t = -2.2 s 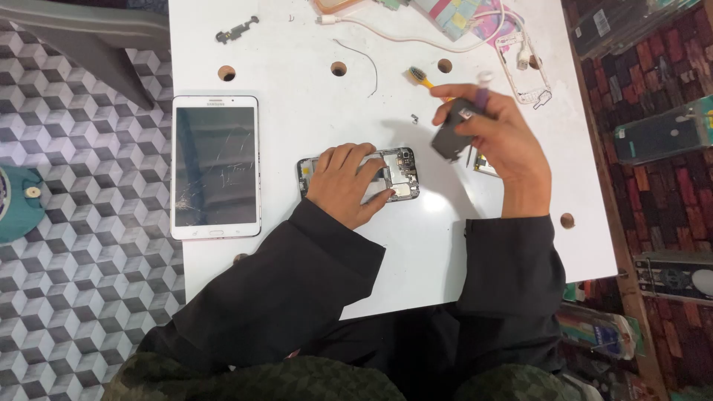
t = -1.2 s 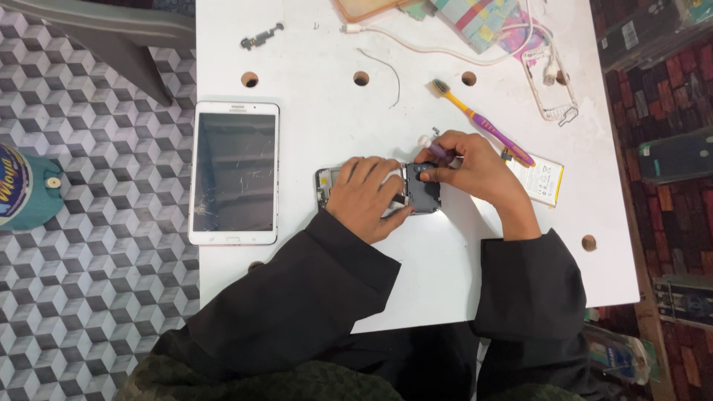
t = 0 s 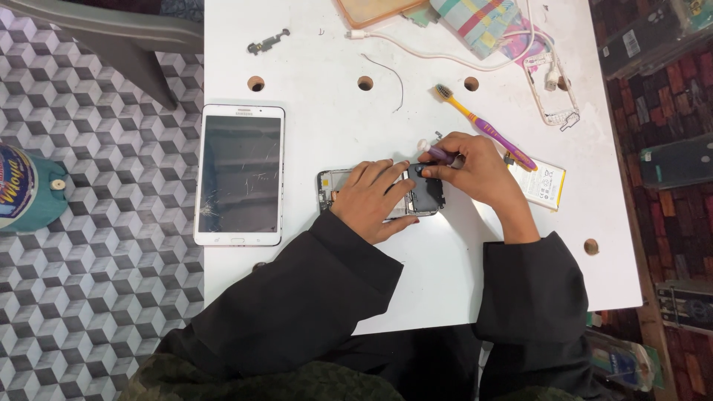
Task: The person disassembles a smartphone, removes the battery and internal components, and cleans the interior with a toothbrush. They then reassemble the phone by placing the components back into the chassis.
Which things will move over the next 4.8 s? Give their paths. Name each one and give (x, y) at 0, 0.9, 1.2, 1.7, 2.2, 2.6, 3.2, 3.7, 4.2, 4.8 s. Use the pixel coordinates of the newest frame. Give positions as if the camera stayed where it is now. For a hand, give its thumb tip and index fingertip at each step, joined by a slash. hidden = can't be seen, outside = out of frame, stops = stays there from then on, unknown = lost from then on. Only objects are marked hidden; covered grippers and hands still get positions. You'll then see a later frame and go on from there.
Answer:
black plastic motherboard cover: (426, 187) (422, 190) (423, 192) (423, 195) (425, 193) (425, 196) (470, 177) (472, 208) stops
purple precision screwdriver: (441, 155) (438, 158) (438, 163) (446, 166) (460, 166) (445, 181) (506, 166) (486, 161) (459, 170) (459, 170)
white phone battery with yellow edge: (538, 182) (538, 182) (538, 182) (538, 182) (538, 182) (538, 182) (538, 182) (538, 182) (545, 189) (558, 183)
left hand: (415, 221)/(410, 184) (412, 212)/(411, 173) (415, 222)/(412, 168) (400, 198)/(411, 174) (397, 198)/(400, 184) (395, 192)/(393, 181) (384, 183)/(405, 166) (388, 183)/(397, 168) (344, 207)/(335, 197) (343, 200)/(336, 194)
right hand: (426, 174)/(426, 160) (422, 173)/(424, 161) (421, 176)/(424, 163) (421, 183)/(426, 164) (427, 178)/(427, 162) (423, 227)/(414, 167) (468, 164)/(459, 144) (462, 158)/(455, 134) (524, 215)/(540, 157) (556, 185)/(546, 165)

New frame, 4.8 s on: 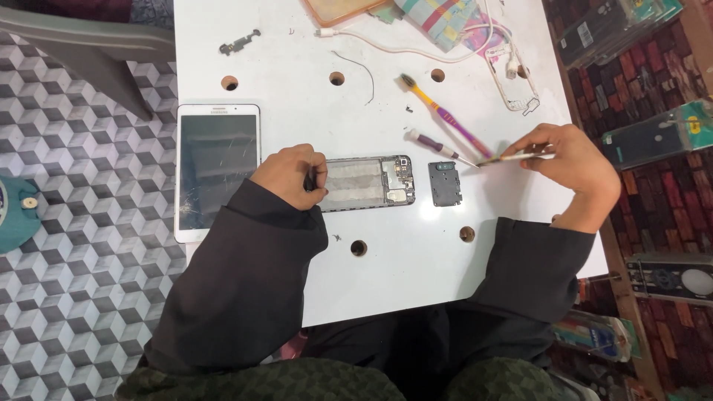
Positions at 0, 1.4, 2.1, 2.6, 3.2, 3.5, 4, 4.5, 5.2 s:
white phone battery with yellow edge: (518, 156) (508, 115) (428, 156) (377, 167) (374, 169) (361, 180) stops
left hand: (322, 193)/(315, 187) (333, 186)/(328, 180) (331, 188)/(328, 181) (330, 187)/(325, 180) (334, 216)/(325, 183) (334, 216)/(325, 182) (337, 211)/(331, 177) (337, 211)/(336, 168) (340, 206)/(334, 160)
right hand: (523, 167)/(512, 149) (526, 92)/(529, 82) (456, 140)/(458, 123) (400, 159)/(423, 155) (398, 152)/(411, 165) (388, 169)/(407, 185) (375, 178)/(395, 187) (359, 203)/(352, 182) (361, 204)/(359, 163)

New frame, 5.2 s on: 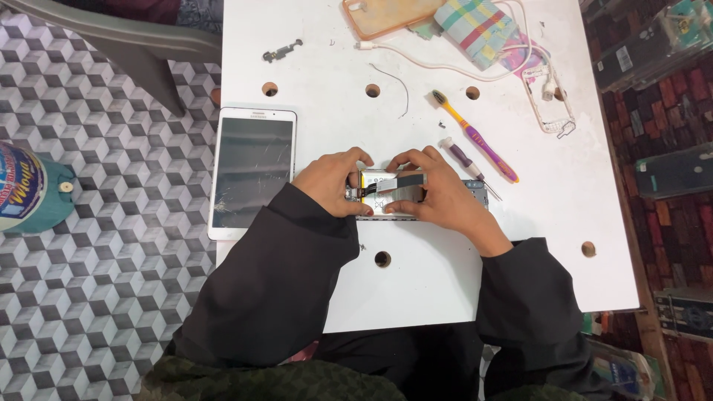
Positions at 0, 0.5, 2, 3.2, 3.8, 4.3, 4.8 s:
white phone battery with yellow edge: (392, 194) (397, 194) (409, 205) stops
left hand: (370, 216)/(368, 170) (375, 194)/(372, 172) (415, 208)/(416, 195) (416, 221)/(409, 196) (418, 229)/(415, 197) (418, 225)/(415, 189) (419, 225)/(414, 190)
right hand: (391, 216)/(393, 175) (387, 208)/(390, 182) (434, 147)/(435, 160) (429, 145)/(432, 159) (417, 162)/(423, 166) (414, 174)/(418, 168) (412, 179)/(418, 168)

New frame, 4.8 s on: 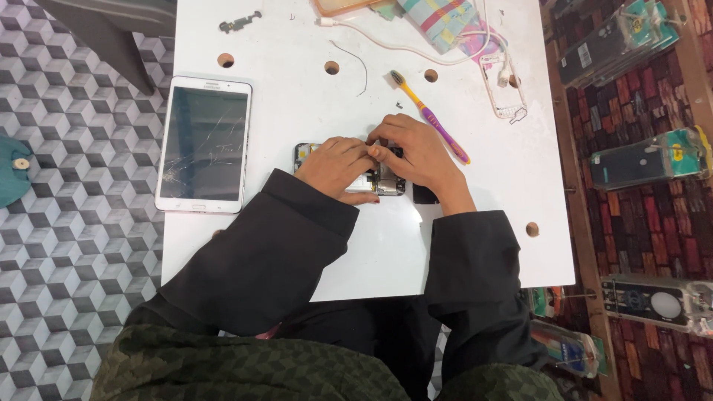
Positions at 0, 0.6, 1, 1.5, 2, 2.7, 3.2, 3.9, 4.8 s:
purple precision screwdriver: hidden hidden hidden hidden hidden hidden hidden (419, 126) (408, 116)
left hand: (376, 201)/(372, 166) (376, 200)/(370, 172) (375, 201)/(366, 173) (376, 201)/(368, 175) (378, 199)/(369, 177) (375, 199)/(369, 178) (376, 200)/(374, 183) (395, 272)/(417, 261) (386, 237)/(402, 226)
right hand: (367, 152)/(374, 143) (368, 154)/(374, 143) (366, 157)/(375, 143) (365, 157)/(375, 143) (366, 156)/(374, 142) (361, 165)/(373, 144) (371, 160)/(376, 141) (414, 134)/(434, 126) (412, 121)/(407, 111)

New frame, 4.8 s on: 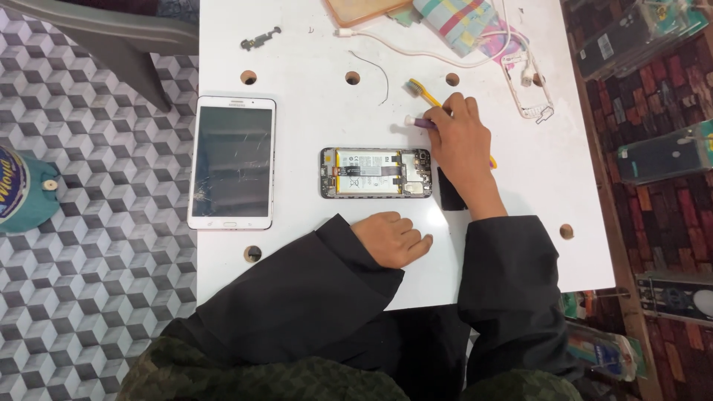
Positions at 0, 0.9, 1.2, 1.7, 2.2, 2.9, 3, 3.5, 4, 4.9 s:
purple precision screwdriver: (428, 124) (410, 155) (427, 138) (422, 135) (422, 137) (422, 136) (423, 136) (422, 139) (417, 142) (431, 125)
left hand: (409, 246)/(425, 235) (389, 169)/(385, 163) (394, 185)/(398, 179) (394, 187)/(400, 180) (396, 209)/(401, 183) (397, 208)/(404, 184) (397, 207)/(404, 184) (396, 207)/(403, 184) (399, 205)/(402, 186) (397, 203)/(402, 179)
right hand: (432, 128)/(427, 119) (403, 164)/(402, 155) (416, 146)/(416, 137) (414, 144)/(415, 136) (415, 144)/(417, 138) (415, 141)/(418, 138) (415, 142)/(418, 138) (416, 144)/(416, 139) (410, 150)/(413, 143) (430, 133)/(426, 122)

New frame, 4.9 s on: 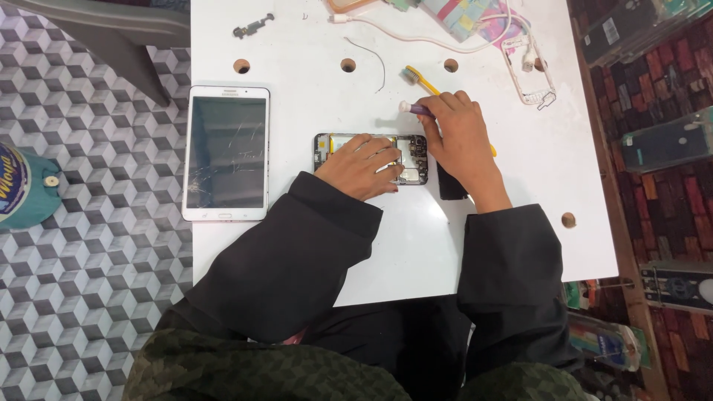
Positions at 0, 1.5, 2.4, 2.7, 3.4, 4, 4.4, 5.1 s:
black plastic motherboard cover: (450, 182) (450, 182) (453, 178) (449, 180) (423, 157) (417, 162) stops
purple precision screwdriver: (426, 110) (449, 112) (460, 150) (454, 154) (429, 128) (425, 134) (428, 133) (425, 127)
left hand: (393, 191)/(398, 167) (397, 189)/(401, 170) (411, 248)/(414, 239) (410, 242)/(416, 229) (407, 188)/(405, 141) (408, 190)/(404, 142) (409, 191)/(403, 149) (406, 192)/(402, 157)
right hand: (425, 119)/(420, 108) (442, 118)/(437, 105) (455, 203)/(457, 149) (452, 190)/(451, 152) (439, 142)/(426, 125) (429, 149)/(428, 133) (429, 147)/(429, 138) (423, 139)/(428, 128)

